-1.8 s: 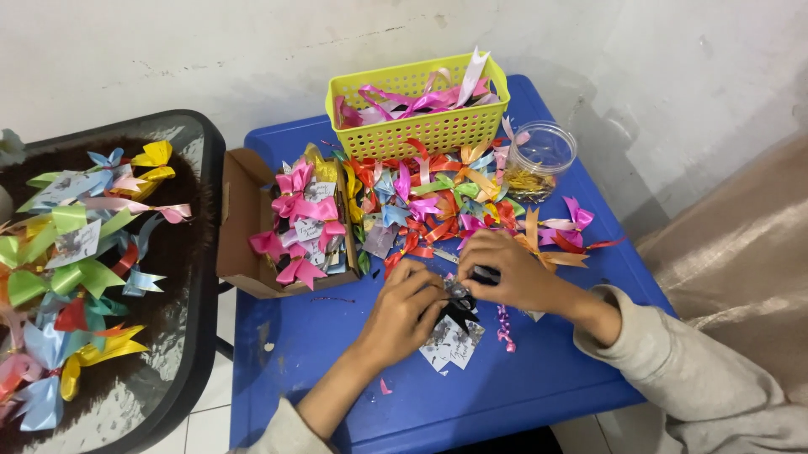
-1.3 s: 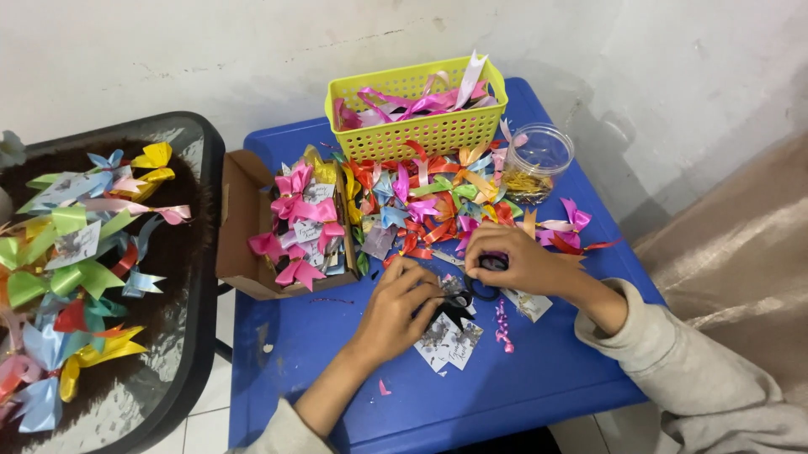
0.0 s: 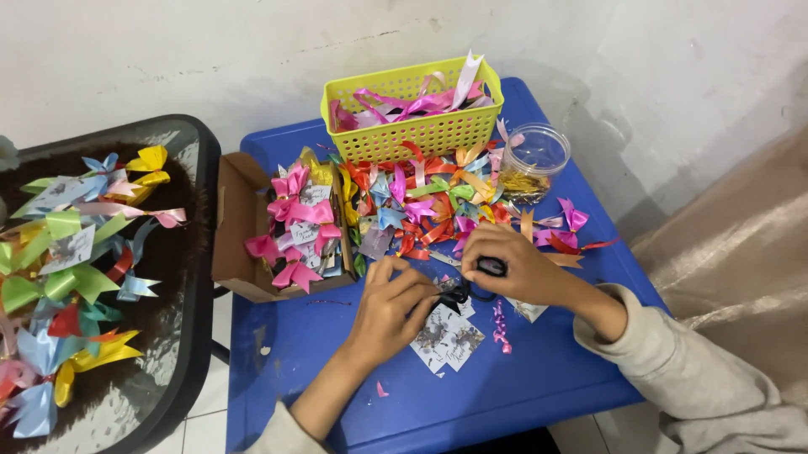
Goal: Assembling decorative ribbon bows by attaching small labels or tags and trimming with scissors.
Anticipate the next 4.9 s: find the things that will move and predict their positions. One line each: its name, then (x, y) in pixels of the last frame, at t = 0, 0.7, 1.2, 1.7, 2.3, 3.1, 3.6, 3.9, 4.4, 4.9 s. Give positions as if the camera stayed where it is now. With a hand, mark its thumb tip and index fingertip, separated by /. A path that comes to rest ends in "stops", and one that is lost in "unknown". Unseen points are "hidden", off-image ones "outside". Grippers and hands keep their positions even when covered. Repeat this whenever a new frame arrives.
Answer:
black ribbon bow: (451, 295) (447, 295) (454, 298) (455, 311) (447, 297) (456, 305) (457, 306) (460, 308) (457, 298) (457, 294)
right hand: (459, 275)/(468, 277) (461, 267)/(462, 269) (449, 281)/(454, 274) (448, 295)/(452, 291) (470, 273)/(475, 274) (459, 279)/(464, 280) (463, 274)/(468, 273) (449, 297)/(451, 289) (455, 278)/(462, 275) (457, 275)/(466, 276)

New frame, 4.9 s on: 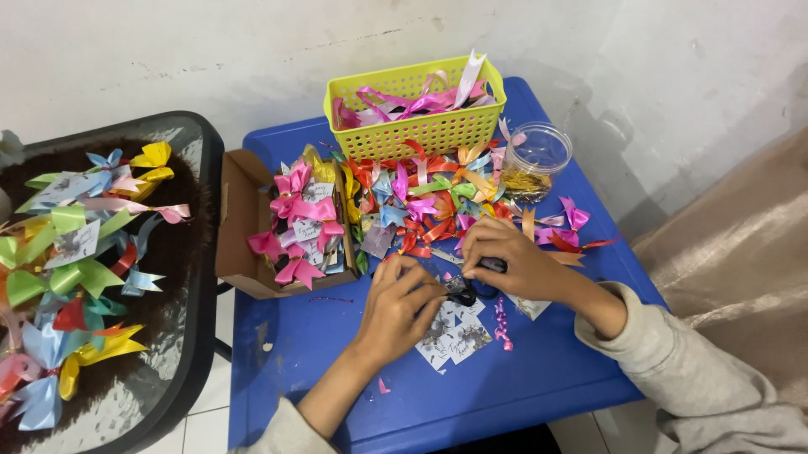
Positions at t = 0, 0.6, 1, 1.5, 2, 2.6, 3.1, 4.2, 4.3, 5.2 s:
black ribbon bow: (460, 293) (457, 289) (460, 300) (454, 289) (448, 283) (440, 272) (440, 277) (426, 264) (428, 267) (441, 273)
left hand: (444, 292)/(443, 297) (441, 290)/(440, 291) (446, 296)/(445, 298) (441, 287)/(438, 289) (433, 281)/(432, 282) (429, 274)/(429, 271) (427, 275)/(430, 272) (410, 262)/(413, 256) (414, 264)/(416, 257) (431, 275)/(430, 266)
right hand: (459, 274)/(468, 275) (462, 273)/(467, 273) (447, 288)/(451, 285) (453, 263)/(458, 262) (464, 254)/(467, 252) (452, 268)/(451, 266) (455, 276)/(445, 268) (443, 288)/(437, 280) (444, 287)/(437, 278) (438, 284)/(435, 276)

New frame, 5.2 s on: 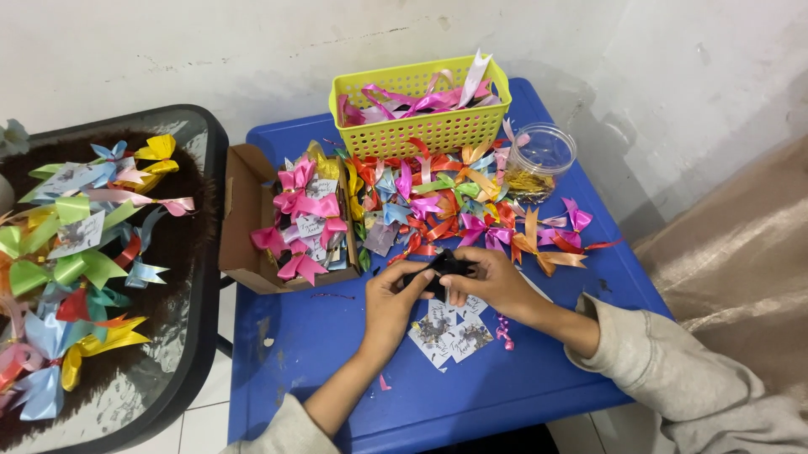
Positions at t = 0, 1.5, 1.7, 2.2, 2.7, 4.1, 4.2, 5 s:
right hand: (440, 283)/(437, 275) (444, 287)/(445, 281) (442, 289)/(444, 285) (441, 284)/(444, 280) (442, 286)/(443, 281) (443, 289)/(438, 275) (444, 287)/(437, 276) (449, 284)/(446, 260)

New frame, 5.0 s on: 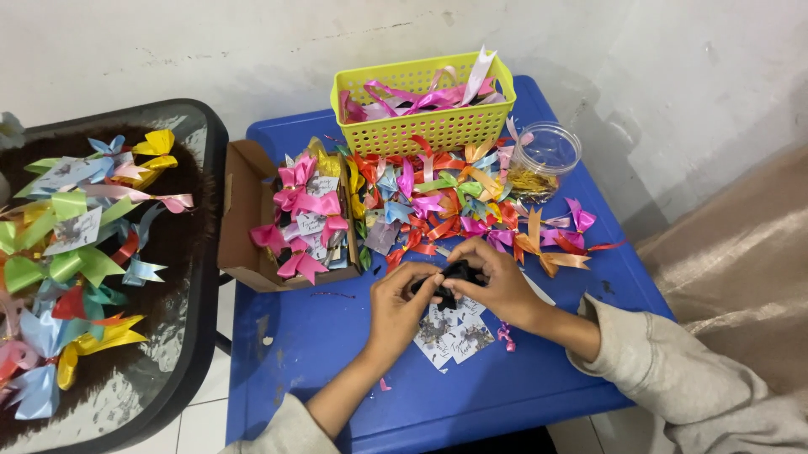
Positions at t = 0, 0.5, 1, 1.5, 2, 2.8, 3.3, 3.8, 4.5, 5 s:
black ribbon bow: (449, 281) (449, 280) (449, 278) (447, 281) (444, 288) (447, 285) (448, 289) (444, 289) (439, 290) (440, 294)
right hand: (450, 284)/(448, 259) (451, 282)/(449, 259) (446, 283)/(443, 276) (444, 282)/(439, 265) (449, 278)/(444, 280) (453, 278)/(452, 273) (451, 280)/(451, 277) (447, 280)/(440, 277) (448, 279)/(444, 275) (447, 280)/(446, 282)

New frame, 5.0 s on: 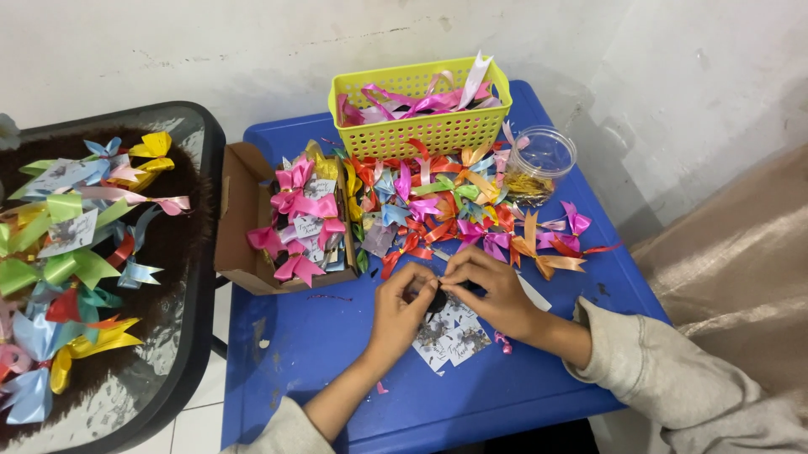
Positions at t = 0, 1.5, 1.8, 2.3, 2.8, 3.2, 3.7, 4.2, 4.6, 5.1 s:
black ribbon bow: (437, 296) (431, 289) (437, 286) (440, 283) (436, 284) (434, 283) (422, 273) stops
left hand: (437, 285)/(439, 285) (439, 277)/(442, 274) (441, 279)/(442, 266) (442, 288)/(437, 257) (440, 283)/(436, 273) (439, 284)/(436, 276) (415, 269)/(415, 266) stops
right hand: (445, 282)/(443, 284) (443, 284)/(442, 286) (445, 275)/(441, 277) (446, 282)/(444, 270) (444, 284)/(437, 278) (445, 285)/(438, 276) (444, 293)/(450, 286) (458, 358)/(452, 333) (454, 341)/(447, 330) (445, 329)/(449, 307)

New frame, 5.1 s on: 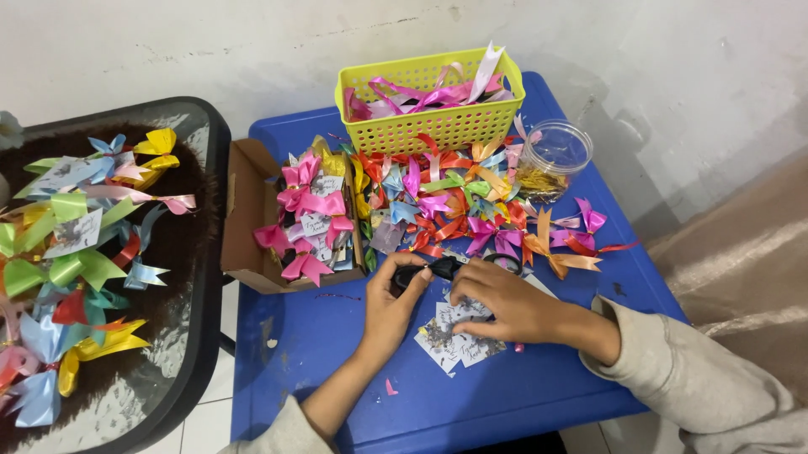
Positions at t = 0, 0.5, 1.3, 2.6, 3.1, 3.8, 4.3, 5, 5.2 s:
black ribbon bow: (428, 271) (428, 272) (428, 272) (428, 269) (428, 271) (416, 262) (419, 266) (445, 290) (447, 292)
small printed paper tag: (447, 313) (447, 313) (447, 313) (438, 315) (441, 318) (452, 275) (482, 262) (482, 253) (474, 256)
small printed paper tag: (480, 344) (481, 343) (481, 343) (500, 344) (504, 345) (500, 334) stops
small printed paper tag: (471, 309) (468, 301) (471, 304) hidden hidden (486, 302) stops
left hand: (428, 270)/(424, 262) (428, 271)/(426, 263) (429, 271)/(425, 262) (429, 270)/(425, 263) (429, 270)/(426, 262) (414, 265)/(412, 257) (420, 267)/(415, 261) (449, 294)/(446, 285) (451, 295)/(441, 285)
right hand: (455, 330)/(459, 308) (473, 279)/(472, 280) (465, 316)/(462, 294) (460, 328)/(453, 310) (454, 340)/(433, 306) (467, 276)/(462, 251) (483, 253)/(472, 228) (480, 254)/(470, 232) (476, 267)/(472, 219)

